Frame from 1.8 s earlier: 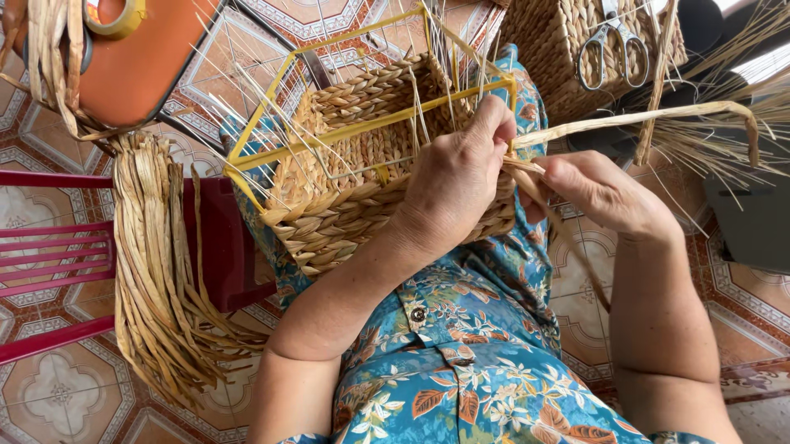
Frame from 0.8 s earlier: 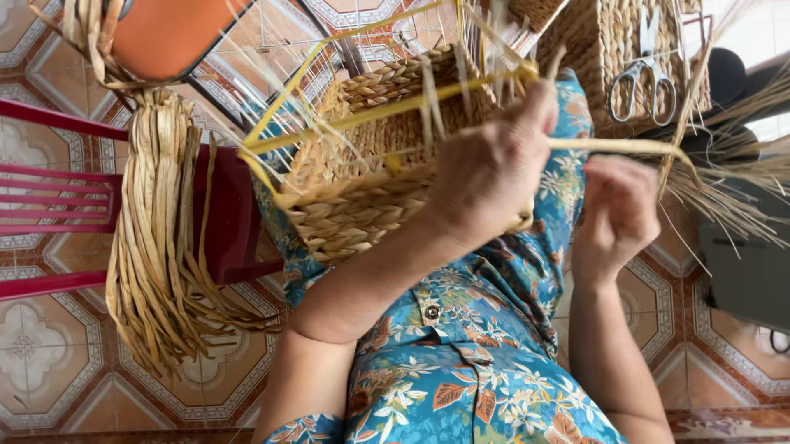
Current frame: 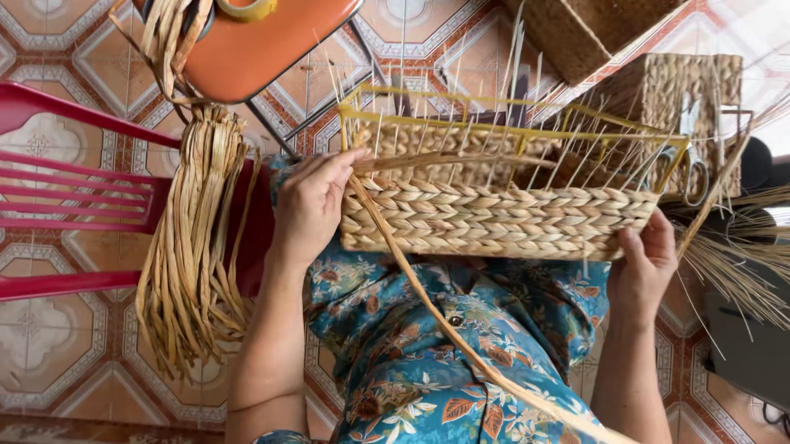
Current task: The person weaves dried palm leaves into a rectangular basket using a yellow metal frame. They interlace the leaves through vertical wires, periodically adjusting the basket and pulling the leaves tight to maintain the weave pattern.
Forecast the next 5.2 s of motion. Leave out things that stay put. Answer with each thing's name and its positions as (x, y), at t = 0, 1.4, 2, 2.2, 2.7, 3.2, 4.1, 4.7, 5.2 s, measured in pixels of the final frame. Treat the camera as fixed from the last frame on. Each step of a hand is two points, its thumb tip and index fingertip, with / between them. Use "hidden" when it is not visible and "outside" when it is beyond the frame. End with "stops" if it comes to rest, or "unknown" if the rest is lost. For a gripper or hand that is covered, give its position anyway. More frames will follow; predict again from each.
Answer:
woven basket with yellow metal frame: (500, 179) (486, 171) (483, 165) (481, 164) (491, 168) (499, 168) (497, 164) stops
long dried palm leaf strand: (457, 339) (470, 319) (475, 320) (472, 320) (520, 137) (511, 124) (524, 197) (532, 226) (435, 195)
short dried palm leaf strand: (451, 160) (428, 118) (399, 175) (392, 171) (404, 182) (397, 185) (414, 186) (465, 125) (480, 153)
left hand: (352, 172)/(361, 152) (362, 172)/(359, 166) (369, 163)/(375, 160) (364, 157)/(369, 160) (387, 168)/(386, 163) (391, 166)/(392, 164) (388, 156)/(384, 147) (405, 164)/(399, 159) (406, 152)/(412, 156)
right hand: (628, 229)/(641, 207) (379, 178)/(377, 164) (408, 182)/(419, 168) (403, 203)/(403, 179) (425, 168)/(412, 159) (412, 183)/(404, 161) (420, 210)/(442, 186) (426, 178)/(424, 163) (423, 182)/(431, 162)

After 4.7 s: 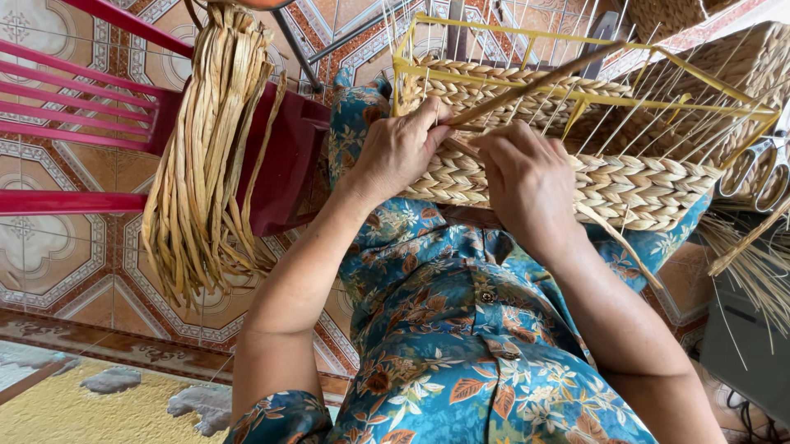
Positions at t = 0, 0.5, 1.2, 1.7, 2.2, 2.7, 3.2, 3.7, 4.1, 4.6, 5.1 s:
long dried palm leaf strand: (599, 222) (477, 166) (482, 176) (609, 79) (617, 163) (522, 157) (596, 193) (623, 241) (501, 165) (541, 251) (548, 250)
short dried palm leaf strand: (531, 86) (544, 125) (494, 142) (483, 157) (492, 178) (500, 182) (485, 156) (543, 116) (540, 109) (530, 149) (528, 144)
left hand: (449, 126)/(444, 119) (451, 111)/(458, 117) (453, 129)/(451, 114) (474, 132)/(469, 126) (468, 120)/(474, 128) (481, 116)/(487, 122) (484, 126)/(482, 120) (491, 126)/(483, 125) (484, 132)/(483, 130) (500, 135)/(505, 135) (470, 130)/(468, 123)
right hand: (478, 148)/(480, 129) (473, 153)/(489, 130) (489, 173)/(502, 162) (504, 157)/(501, 143) (505, 148)/(509, 130) (536, 165)/(548, 161) (476, 169)/(496, 162) (523, 148)/(528, 140) (503, 145)/(505, 144) (537, 153)/(560, 152) (555, 152)/(577, 155)

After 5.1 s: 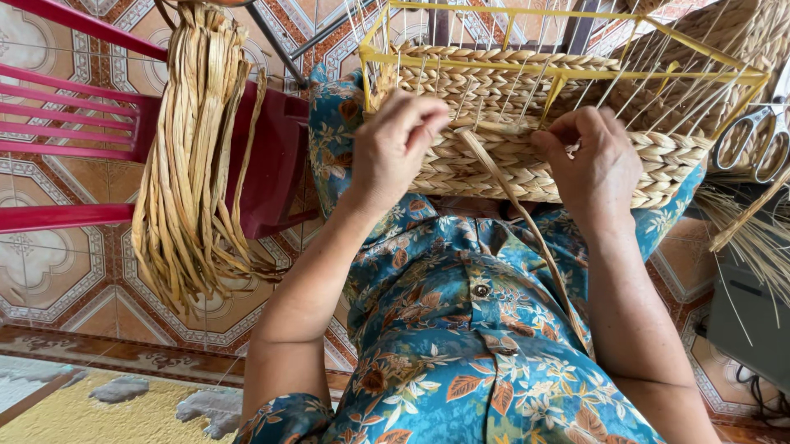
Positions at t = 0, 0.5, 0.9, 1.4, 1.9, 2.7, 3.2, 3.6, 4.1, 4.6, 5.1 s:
woven basket with yellow metal frame: (543, 118) (540, 117) (535, 115) (540, 119) (542, 119) (522, 111) (522, 111) (522, 111) (524, 113) (528, 115) (532, 114)
long dried palm leaf strand: (537, 234) (524, 214) (521, 208) (537, 233) (537, 231) (513, 213) (513, 213) (513, 213) (528, 229) (525, 229) (478, 143)
short dried palm leaf strand: (512, 128) (481, 120) (483, 132) (495, 127) (506, 132) (511, 135) (511, 135) (511, 135) (511, 135) hidden hidden
long thin dried palm leaf strand: (249, 142) (249, 142) (249, 142) (249, 142) (249, 142) (225, 167) (396, 142) (571, 210) (601, 197) (627, 185) (646, 183)
left hand: (449, 118)/(445, 110) (456, 129)/(456, 112) (457, 126)/(455, 124) (471, 130)/(468, 122) (460, 114)/(454, 114) (238, 163)/(225, 152) (363, 190)/(365, 183) (432, 177)/(435, 160) (455, 123)/(454, 110) (451, 137)/(445, 134) (462, 120)/(451, 117)
right hand: (537, 134)/(560, 135) (482, 116)/(487, 103) (483, 135)/(490, 132) (500, 120)/(509, 112) (516, 137)/(527, 131) (582, 172)/(581, 176) (486, 164)/(481, 136) (685, 161)/(686, 159) (614, 172)/(622, 157) (481, 131)/(485, 117) (471, 136)/(487, 122)

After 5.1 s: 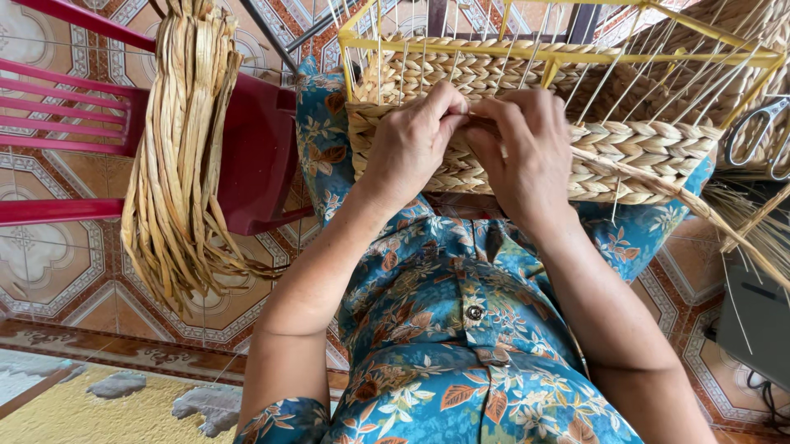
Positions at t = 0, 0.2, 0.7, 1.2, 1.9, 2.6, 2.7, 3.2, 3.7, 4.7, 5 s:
long dried palm leaf strand: (481, 138) (503, 179) (538, 91) (514, 201) (542, 204) (675, 101) (660, 137) (705, 185) (660, 206) (654, 233) (639, 224)
long thin dried palm leaf strand: (654, 183) (659, 188) (685, 215) (677, 252) (694, 167) (703, 151) (662, 154) (524, 163) (557, 192) (619, 45) (462, 23)
left hand: (464, 115)/(453, 112) (465, 95)/(459, 91) (480, 111)/(474, 106) (470, 113)/(473, 108) (467, 98)/(468, 90) (499, 117)/(490, 113) (493, 127)/(490, 114) (514, 115)/(524, 114) (500, 107)/(502, 99) (519, 160)/(510, 153) (522, 122)/(518, 115)
right hand: (473, 131)/(489, 118) (497, 171)/(512, 160) (532, 130)/(536, 107) (502, 120)/(504, 114) (556, 153)/(579, 136) (533, 140)/(532, 124) (531, 126)/(530, 104) (532, 152)/(547, 129) (548, 140)/(568, 134) (526, 131)/(539, 120) (559, 114)/(561, 93)

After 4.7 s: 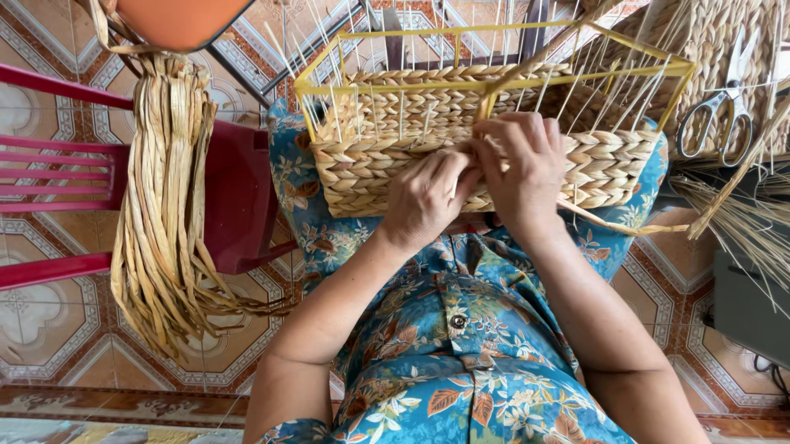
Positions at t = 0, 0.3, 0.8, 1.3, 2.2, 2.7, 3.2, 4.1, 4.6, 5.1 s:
woven basket with yellow metal frame: (486, 126) (484, 127) (485, 118) (481, 116) (480, 124) (476, 121) (472, 127) stops
long dried palm leaf strand: (605, 222) (595, 214) (546, 185) (534, 190) (534, 190) (535, 167) (627, 107) (583, 149) (697, 192) (644, 193)
long thin dried palm leaf strand: (549, 49) (405, 45) (497, 85) (574, 129) (600, 158) (613, 157) (665, 165) (573, 204) (607, 153) (573, 49)
left hand: (477, 165)/(466, 159) (478, 129)/(473, 122) (469, 123)/(472, 120) (411, 126)/(418, 112) (318, 134)/(297, 108) (471, 150)/(491, 132) (474, 137)/(479, 126) (496, 120)/(504, 120) (510, 134)/(505, 132) (500, 121)/(502, 120)
right hand: (480, 137)/(488, 126) (509, 117)/(507, 98) (551, 100)/(546, 84) (605, 115)/(595, 122) (666, 175)/(654, 179) (541, 179)/(548, 167) (516, 125)/(513, 105) (602, 154)/(627, 150) (554, 156)/(565, 150) (523, 129)/(521, 127)

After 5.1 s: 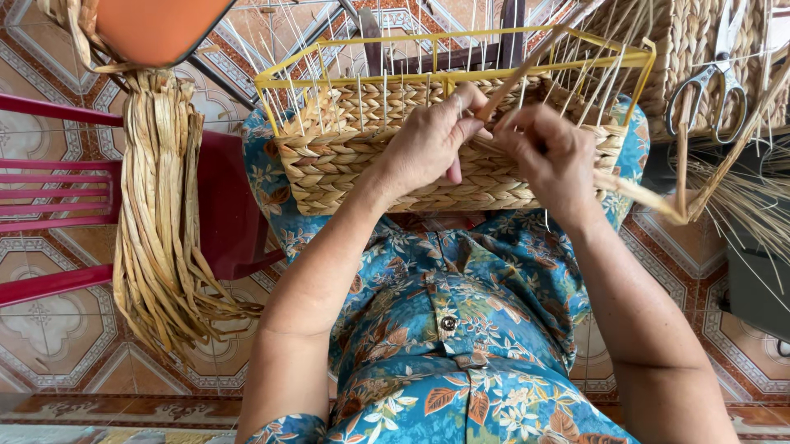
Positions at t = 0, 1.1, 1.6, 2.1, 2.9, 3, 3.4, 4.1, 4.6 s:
long dried palm leaf strand: (623, 189) (576, 176) (606, 80) (610, 107) (569, 139) (571, 137) (553, 138) (567, 158) (591, 167)
long thin dried palm leaf strand: (549, 43) (594, 141) (563, 154) (532, 167) (554, 190) (543, 175) (625, 68) (649, 114) (578, 138)
left hand: (478, 121)/(480, 120) (492, 136)/(498, 108) (502, 127)/(497, 112) (505, 122)/(509, 124) (491, 114)/(493, 97) (498, 127)/(502, 99) (529, 129)/(522, 125) (527, 120)/(531, 122) (529, 118)/(536, 110)
right hand: (501, 129)/(499, 126) (568, 186)/(578, 173) (535, 121)/(532, 122) (535, 154)/(536, 137) (583, 168)/(604, 156) (557, 191)/(572, 175) (565, 142)/(573, 135) (581, 145)/(593, 121) (609, 141)/(637, 140)

